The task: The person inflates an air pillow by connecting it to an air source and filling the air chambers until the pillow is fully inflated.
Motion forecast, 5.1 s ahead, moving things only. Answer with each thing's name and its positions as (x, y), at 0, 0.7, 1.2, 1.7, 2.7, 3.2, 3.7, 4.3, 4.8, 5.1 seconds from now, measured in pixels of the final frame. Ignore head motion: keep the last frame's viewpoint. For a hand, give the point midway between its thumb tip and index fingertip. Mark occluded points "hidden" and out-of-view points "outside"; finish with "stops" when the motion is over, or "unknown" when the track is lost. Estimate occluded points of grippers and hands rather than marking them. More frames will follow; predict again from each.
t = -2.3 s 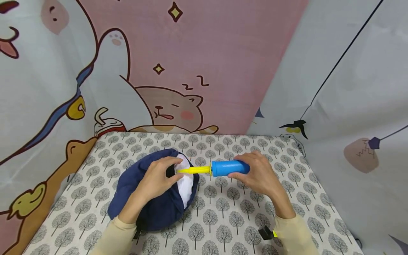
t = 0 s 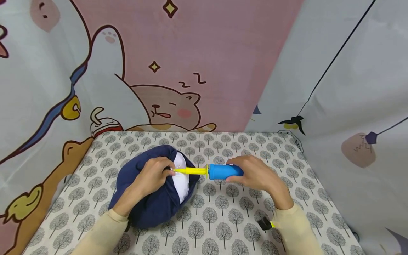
blue hand pump with yellow nozzle: (220, 171) (219, 170) (219, 170) (218, 169) (219, 167) (219, 170) (220, 170) (221, 171) (238, 170) (245, 165)
right hand: (230, 175) (214, 171) (208, 173) (207, 172) (209, 170) (211, 174) (210, 172) (212, 172) (229, 170) (238, 163)

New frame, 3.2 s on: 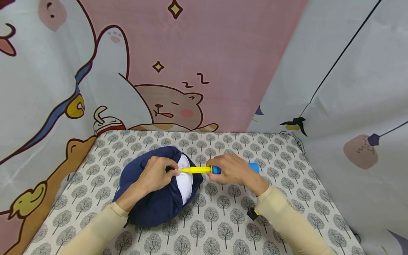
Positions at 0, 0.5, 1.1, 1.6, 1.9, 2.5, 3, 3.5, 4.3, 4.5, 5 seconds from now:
blue hand pump with yellow nozzle: (222, 169) (222, 170) (224, 171) (240, 170) (247, 165) (261, 161) (262, 161) (262, 162) stops
right hand: (213, 174) (212, 172) (214, 172) (231, 170) (240, 163) (255, 157) (255, 155) (255, 154) (255, 152) (253, 150) (231, 154)

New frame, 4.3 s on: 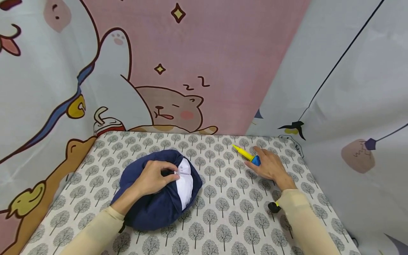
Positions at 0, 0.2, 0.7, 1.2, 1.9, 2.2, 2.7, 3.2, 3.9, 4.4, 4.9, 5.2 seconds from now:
right hand: (254, 155) (252, 153) (231, 156) (201, 165) (188, 169) (189, 171) (188, 172) (186, 174) (186, 176) (185, 174) (193, 171) (199, 167)

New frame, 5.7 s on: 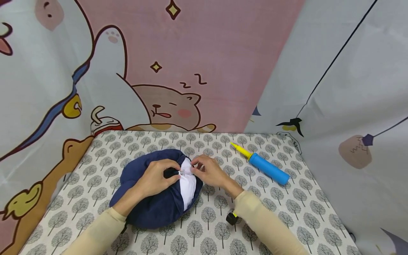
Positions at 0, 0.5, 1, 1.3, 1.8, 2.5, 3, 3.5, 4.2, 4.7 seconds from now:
left hand: (184, 173) (175, 175) (182, 172) (190, 173) (194, 175) (191, 176) (189, 184) (187, 185) (186, 157) (188, 156)
right hand: (194, 168) (194, 168) (194, 169) (196, 168) (194, 169) (198, 169) (205, 175) (204, 176) (206, 169) (203, 164)

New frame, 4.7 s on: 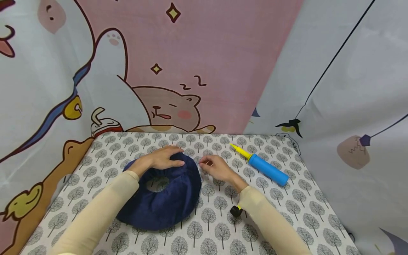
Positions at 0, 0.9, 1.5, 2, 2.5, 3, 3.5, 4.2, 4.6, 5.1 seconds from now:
left hand: (188, 156) (187, 158) (186, 158) (185, 159) (185, 159) (193, 157) (198, 162) (196, 163) (195, 163) (206, 170)
right hand: (203, 165) (191, 156) (193, 158) (198, 159) (204, 167) (203, 165) (202, 165) (205, 172) (206, 183) (208, 179)

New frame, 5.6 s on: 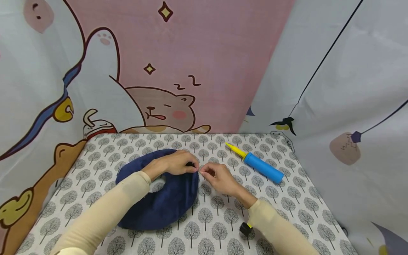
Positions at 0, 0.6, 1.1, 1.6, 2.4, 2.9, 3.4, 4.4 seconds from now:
navy blue inflatable neck pillow: (157, 189) (157, 187) (156, 184) (156, 183) (159, 184) (159, 184) (159, 183) (166, 180)
left hand: (202, 173) (198, 168) (197, 160) (197, 158) (177, 151) (164, 151) (159, 151) (148, 158)
right hand: (205, 175) (203, 183) (200, 189) (199, 192) (201, 192) (195, 193) (195, 186) (204, 159)

